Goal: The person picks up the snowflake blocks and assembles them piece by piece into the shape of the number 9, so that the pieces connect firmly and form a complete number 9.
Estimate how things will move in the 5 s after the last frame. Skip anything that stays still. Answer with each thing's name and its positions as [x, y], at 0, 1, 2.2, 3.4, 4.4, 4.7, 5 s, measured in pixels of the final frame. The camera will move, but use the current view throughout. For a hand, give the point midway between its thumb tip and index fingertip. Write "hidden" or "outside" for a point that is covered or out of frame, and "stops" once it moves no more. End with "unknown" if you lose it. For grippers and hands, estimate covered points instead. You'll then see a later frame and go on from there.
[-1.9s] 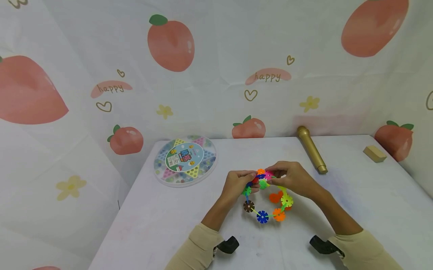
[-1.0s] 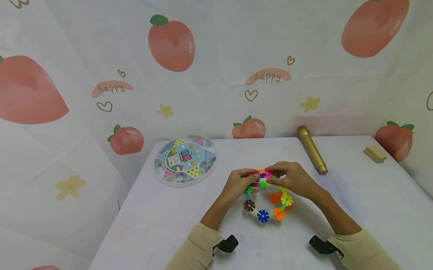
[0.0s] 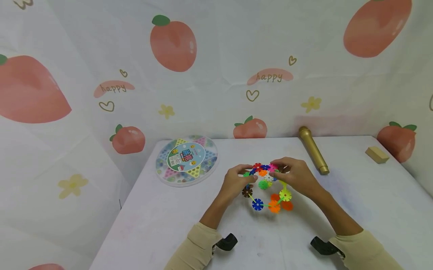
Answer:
multicolored snowflake block ring: [267, 187] [268, 203] [261, 199] [253, 203] [254, 206] [256, 206] [258, 207]
orange snowflake block: hidden hidden hidden [283, 195] [276, 183] [271, 182] [268, 180]
left hand: [254, 171] [263, 181] [259, 178] [248, 183] [252, 184] [255, 185] [257, 185]
right hand: [270, 172] [267, 179] [269, 179] [282, 197] [276, 185] [272, 183] [270, 181]

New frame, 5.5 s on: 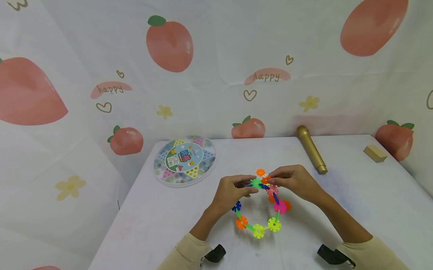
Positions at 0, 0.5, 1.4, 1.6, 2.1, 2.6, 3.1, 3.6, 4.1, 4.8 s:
orange snowflake block: [265, 181] [265, 180] [263, 184] [263, 182] [261, 183] stops
orange snowflake block: [287, 205] [287, 205] [287, 205] [287, 205] [287, 205] [287, 205] [287, 205] [285, 204] [282, 197] [273, 182]
right hand: [268, 182] [266, 184] [265, 185] [264, 185] [264, 184] [272, 190] [279, 201] [282, 208] [281, 201] [273, 183]

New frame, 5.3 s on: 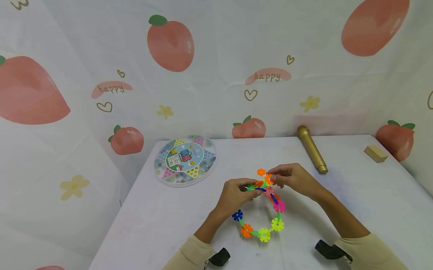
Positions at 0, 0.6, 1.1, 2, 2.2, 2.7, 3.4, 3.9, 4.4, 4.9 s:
orange snowflake block: [269, 180] [268, 181] [266, 182] [265, 184] [264, 184] [264, 181] [262, 181] [261, 181] stops
left hand: [261, 189] [261, 190] [260, 191] [260, 191] [259, 190] [260, 189] [255, 178] stops
right hand: [269, 178] [267, 178] [265, 180] [262, 182] [262, 181] [264, 176] [262, 177] [261, 176] [271, 169] [279, 167]

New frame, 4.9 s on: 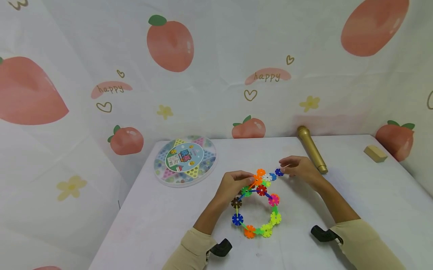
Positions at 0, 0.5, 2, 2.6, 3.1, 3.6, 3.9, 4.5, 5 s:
dark blue snowflake block: [279, 173] [279, 172] [277, 173] [268, 176] [265, 174] [263, 173] [263, 174] stops
right hand: [279, 167] [277, 171] [274, 177] [265, 179] stops

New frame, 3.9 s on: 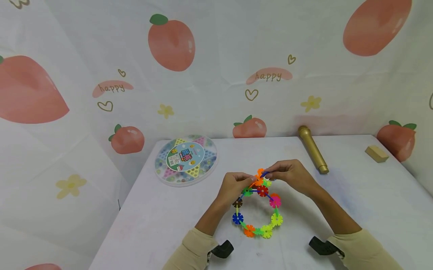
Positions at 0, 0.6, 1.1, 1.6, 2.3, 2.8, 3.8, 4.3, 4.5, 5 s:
orange snowflake block: [277, 197] [277, 197] [277, 197] [277, 197] [276, 196] [275, 193] [268, 173] stops
right hand: [265, 175] [264, 176] [264, 176] [270, 186] [272, 200] [272, 197] [268, 173] stops

